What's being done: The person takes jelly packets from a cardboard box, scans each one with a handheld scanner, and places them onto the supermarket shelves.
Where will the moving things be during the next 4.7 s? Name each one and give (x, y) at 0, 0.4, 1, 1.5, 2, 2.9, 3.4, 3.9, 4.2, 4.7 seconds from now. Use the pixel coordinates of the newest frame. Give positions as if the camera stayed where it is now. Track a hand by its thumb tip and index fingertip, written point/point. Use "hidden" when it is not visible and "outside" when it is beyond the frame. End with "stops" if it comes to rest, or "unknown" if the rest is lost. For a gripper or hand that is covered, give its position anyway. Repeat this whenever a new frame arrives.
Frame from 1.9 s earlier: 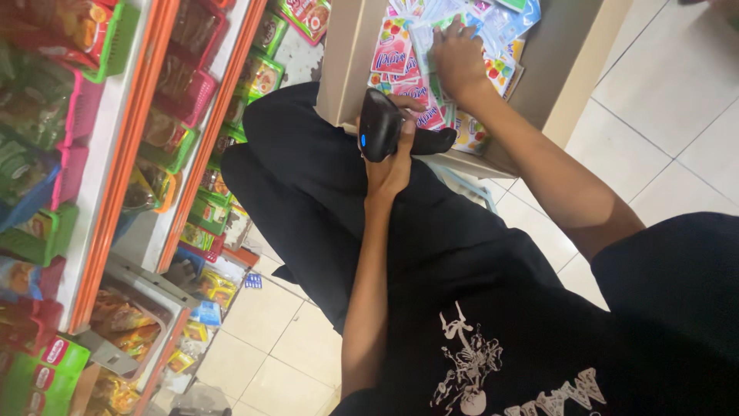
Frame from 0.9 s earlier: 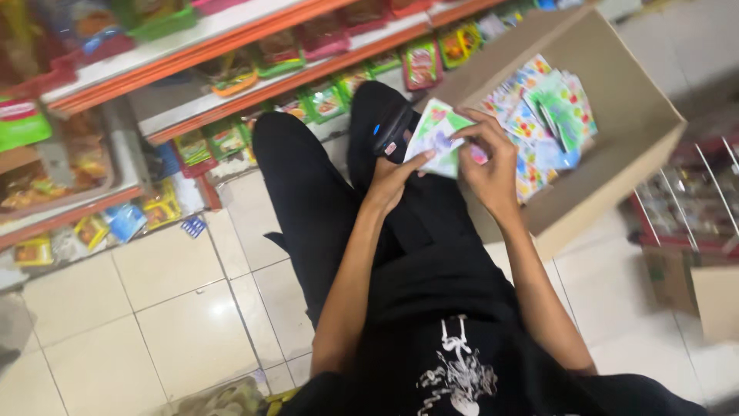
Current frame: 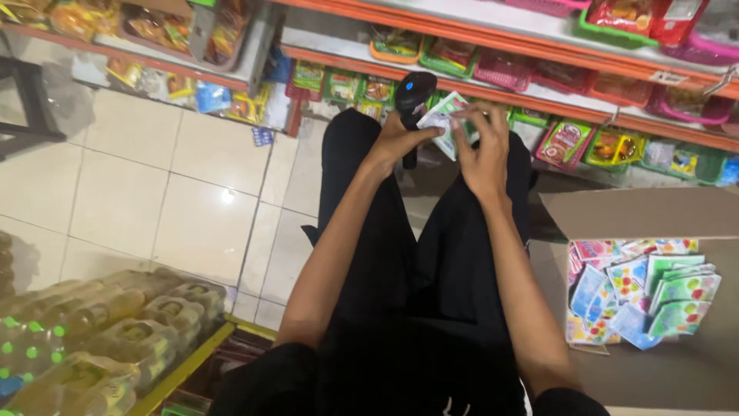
black handheld barcode scanner: (413, 99) (423, 92) (434, 90) (452, 142) (440, 142) (449, 153) (453, 120) (428, 99) (391, 105) (366, 100)
green jelly packet with red label: (448, 122) (464, 104) (487, 104) (505, 100) (504, 95) (502, 104) (502, 114) (478, 114) (445, 131) (418, 127)
left hand: (439, 134)/(430, 117) (452, 134)/(447, 108) (460, 130)/(450, 109) (444, 163)/(440, 146) (436, 165)/(432, 160) (443, 174)/(435, 164) (466, 145)/(461, 138) (448, 113)/(443, 105) (415, 120)/(409, 116) (396, 119)/(390, 116)
right hand: (451, 127)/(455, 117) (461, 118)/(470, 108) (483, 114)/(492, 96) (510, 104)/(515, 90) (507, 103)/(512, 90) (507, 111)/(513, 98) (501, 121)/(505, 106) (491, 128)/(476, 113) (489, 130)/(478, 117) (440, 135)/(440, 125)

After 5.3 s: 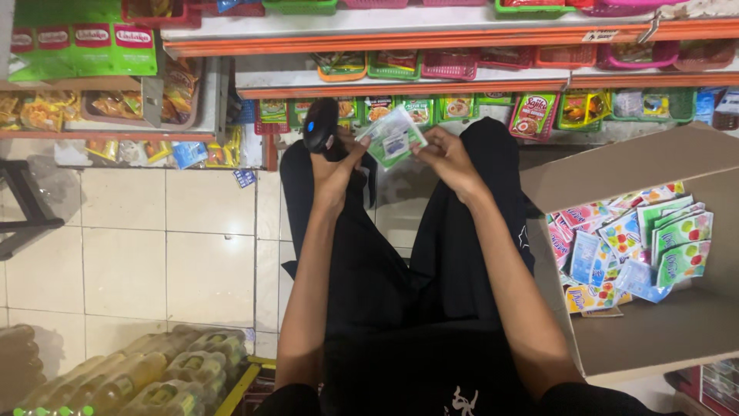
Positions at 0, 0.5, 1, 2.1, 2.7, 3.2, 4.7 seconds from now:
black handheld barcode scanner: (322, 127) (354, 130) (344, 131) (355, 148) (360, 157) (358, 179) hidden
green jelly packet with red label: (391, 138) (399, 145) (399, 141) (394, 146) (394, 178) (391, 202) hidden
left hand: (369, 142)/(356, 142) (381, 146)/(365, 138) (378, 142)/(370, 137) (382, 173)/(373, 155) (378, 177)/(372, 166) (384, 195)/(376, 178) unknown
right hand: (417, 147)/(418, 145) (413, 151)/(421, 131) (419, 141)/(412, 141) (403, 160)/(413, 134) (396, 168)/(392, 162) (395, 194)/(388, 190) unknown

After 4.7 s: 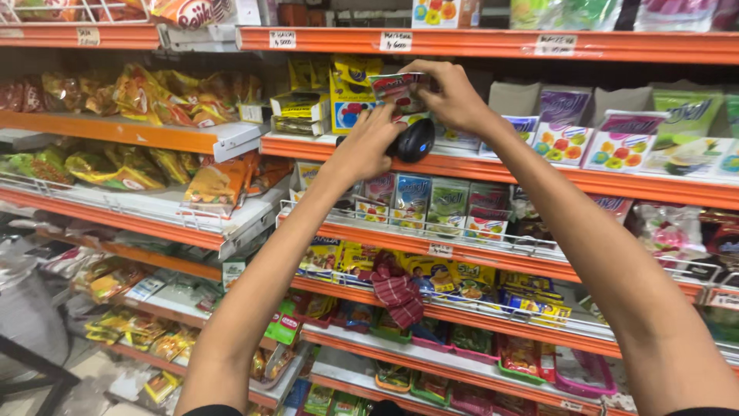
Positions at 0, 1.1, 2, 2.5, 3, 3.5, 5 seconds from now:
black handheld barcode scanner: (413, 141) (411, 144) outside outside outside outside outside
left hand: (383, 159)/(405, 127) (387, 158)/(405, 123) outside outside outside outside outside
right hand: (414, 91)/(403, 74) (405, 90)/(412, 91) outside outside outside outside outside

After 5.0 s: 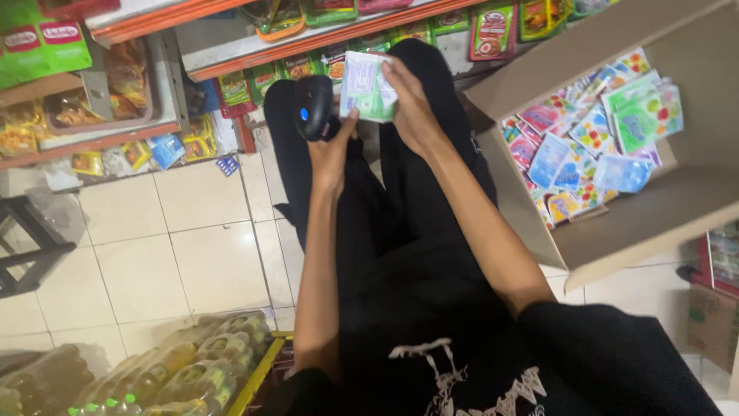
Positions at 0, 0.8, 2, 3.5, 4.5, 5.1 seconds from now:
black handheld barcode scanner: (315, 109) (327, 104) (360, 116) (302, 143) hidden hidden
green jelly packet: (369, 87) (364, 65) (370, 59) (350, 127) hidden hidden
left hand: (359, 114)/(349, 105) (350, 103)/(349, 101) (364, 128)/(353, 117) (322, 138)/(314, 121) unknown
right hand: (388, 65)/(369, 57) (363, 87)/(353, 90) (377, 64)/(368, 70) (373, 113)/(349, 85) unknown

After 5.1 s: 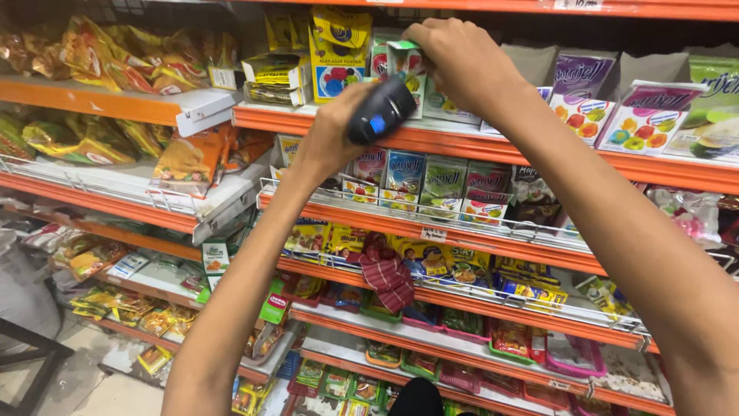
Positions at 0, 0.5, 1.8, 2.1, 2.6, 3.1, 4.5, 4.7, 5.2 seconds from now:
black handheld barcode scanner: (382, 111) (409, 118) (378, 205) (408, 328) (421, 368) (465, 292) outside outside outside
green jelly packet: (406, 72) (379, 57) (546, 178) (600, 351) (520, 402) (540, 363) outside outside hidden
left hand: (374, 128)/(370, 91) (386, 142)/(394, 99) (382, 211)/(374, 198) (429, 341)/(428, 328) (465, 405)/(452, 387) (509, 345)/(486, 315) outside outside (731, 360)/outside
right hand: (439, 70)/(410, 38) (397, 51)/(399, 45) (565, 148)/(563, 147) (589, 330)/(591, 313) (539, 393)/(540, 390) (548, 392)/(541, 365) outside outside outside

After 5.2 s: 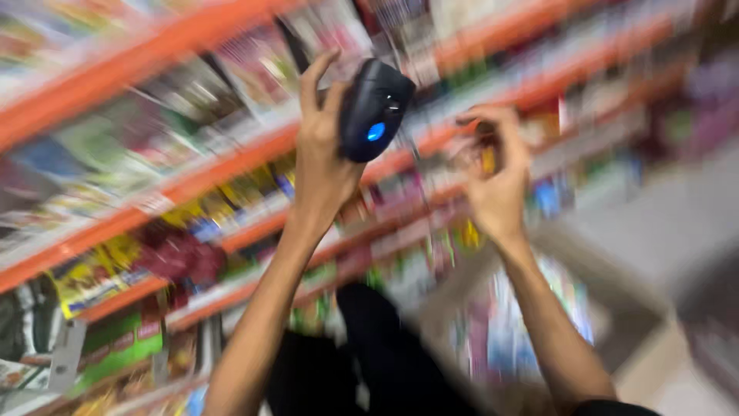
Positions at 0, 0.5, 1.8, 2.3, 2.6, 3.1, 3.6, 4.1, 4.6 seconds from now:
black handheld barcode scanner: (374, 111) (545, 305) (662, 340) (510, 282) (416, 282) (409, 280) (393, 298) (392, 311) (387, 311)
green jelly packet: hidden hidden (547, 290) (456, 290) (383, 290) (369, 285) (352, 287) (341, 294) (337, 287)
left hand: (370, 134)/(364, 94) (555, 345)/(551, 307) (540, 316)/(540, 314) (438, 289)/(438, 273) (365, 295)/(368, 281) (361, 295)/(369, 283) (368, 295)/(357, 289) (355, 303)/(334, 287) (347, 296)/(333, 284)
right hand: (438, 155)/(456, 115) (515, 349)/(536, 321) (635, 339)/(637, 338) (484, 306)/(495, 293) (392, 301)/(400, 298) (386, 291)/(395, 286) (385, 312)/(395, 319) (383, 321)/(385, 318) (380, 323)/(383, 319)

